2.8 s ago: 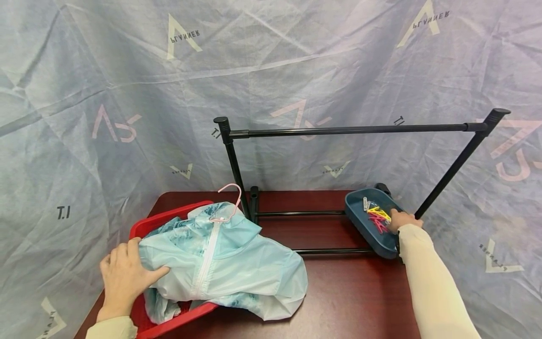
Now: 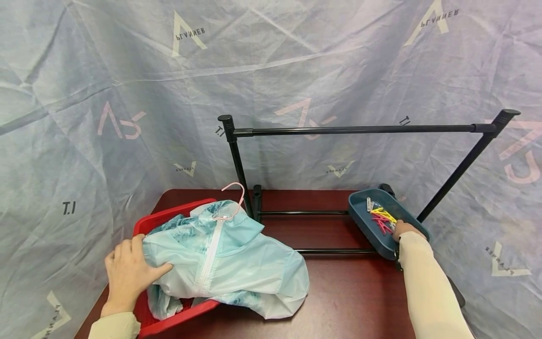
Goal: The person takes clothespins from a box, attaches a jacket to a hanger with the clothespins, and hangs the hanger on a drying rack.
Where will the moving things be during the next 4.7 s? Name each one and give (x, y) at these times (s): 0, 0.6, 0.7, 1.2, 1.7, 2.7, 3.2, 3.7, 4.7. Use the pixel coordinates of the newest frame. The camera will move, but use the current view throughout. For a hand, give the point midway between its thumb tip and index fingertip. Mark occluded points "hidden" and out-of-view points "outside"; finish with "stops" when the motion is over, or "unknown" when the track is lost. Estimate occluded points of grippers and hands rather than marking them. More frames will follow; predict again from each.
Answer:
white clothespin: hidden hidden (393, 225) (391, 223) (389, 218) (384, 208) (377, 203) (373, 203) (361, 200)
right hand: (400, 231) (398, 230) (398, 230) (397, 227) (396, 223) (389, 211) (382, 208) (375, 206) (364, 202)

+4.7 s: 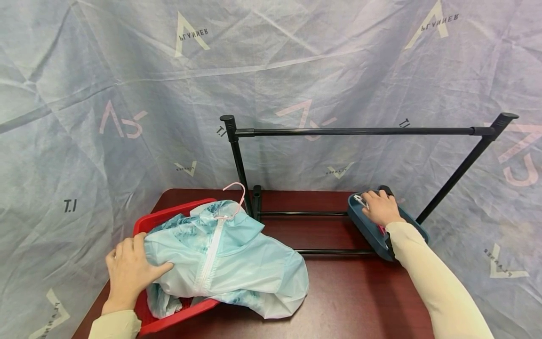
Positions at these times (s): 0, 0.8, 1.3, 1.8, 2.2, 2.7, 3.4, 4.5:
white clothespin: (361, 201) (353, 202) (349, 204) (346, 206) (343, 208) (340, 211) (336, 215) (327, 219)
right hand: (364, 203) (356, 205) (353, 207) (350, 209) (347, 211) (344, 213) (339, 217) (331, 221)

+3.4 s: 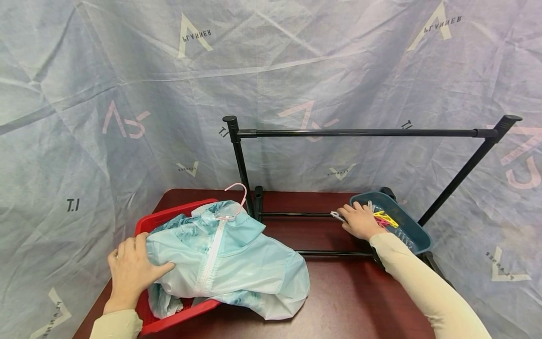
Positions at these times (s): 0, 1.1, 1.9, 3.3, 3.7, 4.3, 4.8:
white clothespin: (337, 217) (328, 221) (321, 224) (308, 231) (306, 232) (303, 235) (299, 237)
right hand: (341, 218) (332, 223) (326, 227) (314, 233) (310, 235) (308, 237) (305, 239)

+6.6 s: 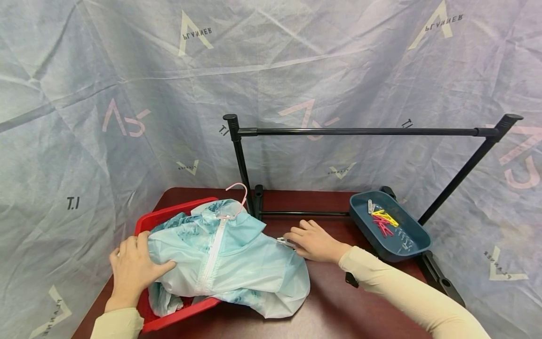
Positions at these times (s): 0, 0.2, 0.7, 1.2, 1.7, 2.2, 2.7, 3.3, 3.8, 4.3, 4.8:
white clothespin: (284, 241) (281, 242) (274, 242) (268, 243) (262, 244) (255, 244) (250, 245) (243, 242) (239, 238) (234, 233) (230, 228)
right hand: (290, 243) (288, 243) (281, 244) (276, 244) (268, 245) (262, 245) (256, 247) (249, 243) (246, 238) (241, 232) (237, 228)

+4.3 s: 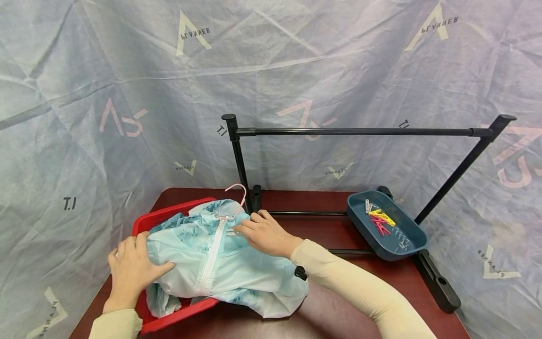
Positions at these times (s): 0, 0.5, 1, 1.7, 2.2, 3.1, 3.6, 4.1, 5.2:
white clothespin: (233, 234) (229, 228) (224, 224) (220, 221) (221, 219) stops
pink hanger: (242, 201) (242, 201) (242, 201) (246, 199) (249, 200) (254, 199) stops
left hand: (160, 250) (160, 249) (160, 249) (160, 246) (161, 243) (167, 239) (169, 237) stops
right hand: (240, 232) (236, 228) (230, 223) (228, 220) (228, 219) (231, 216) (230, 215) (230, 216) (225, 216)

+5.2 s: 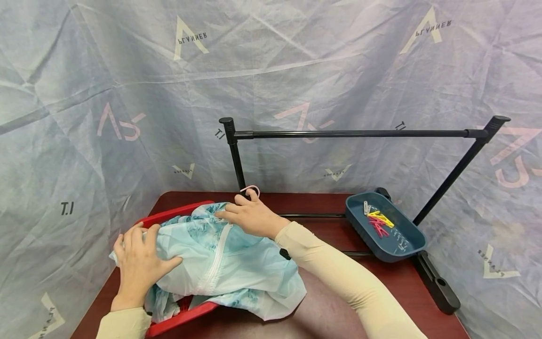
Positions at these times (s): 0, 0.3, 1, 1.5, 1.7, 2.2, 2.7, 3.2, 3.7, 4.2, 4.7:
right hand: (224, 219) (224, 217) (227, 216) (228, 220) (226, 220) (223, 223) (223, 226) (224, 228) (229, 229) (237, 230) (243, 231)

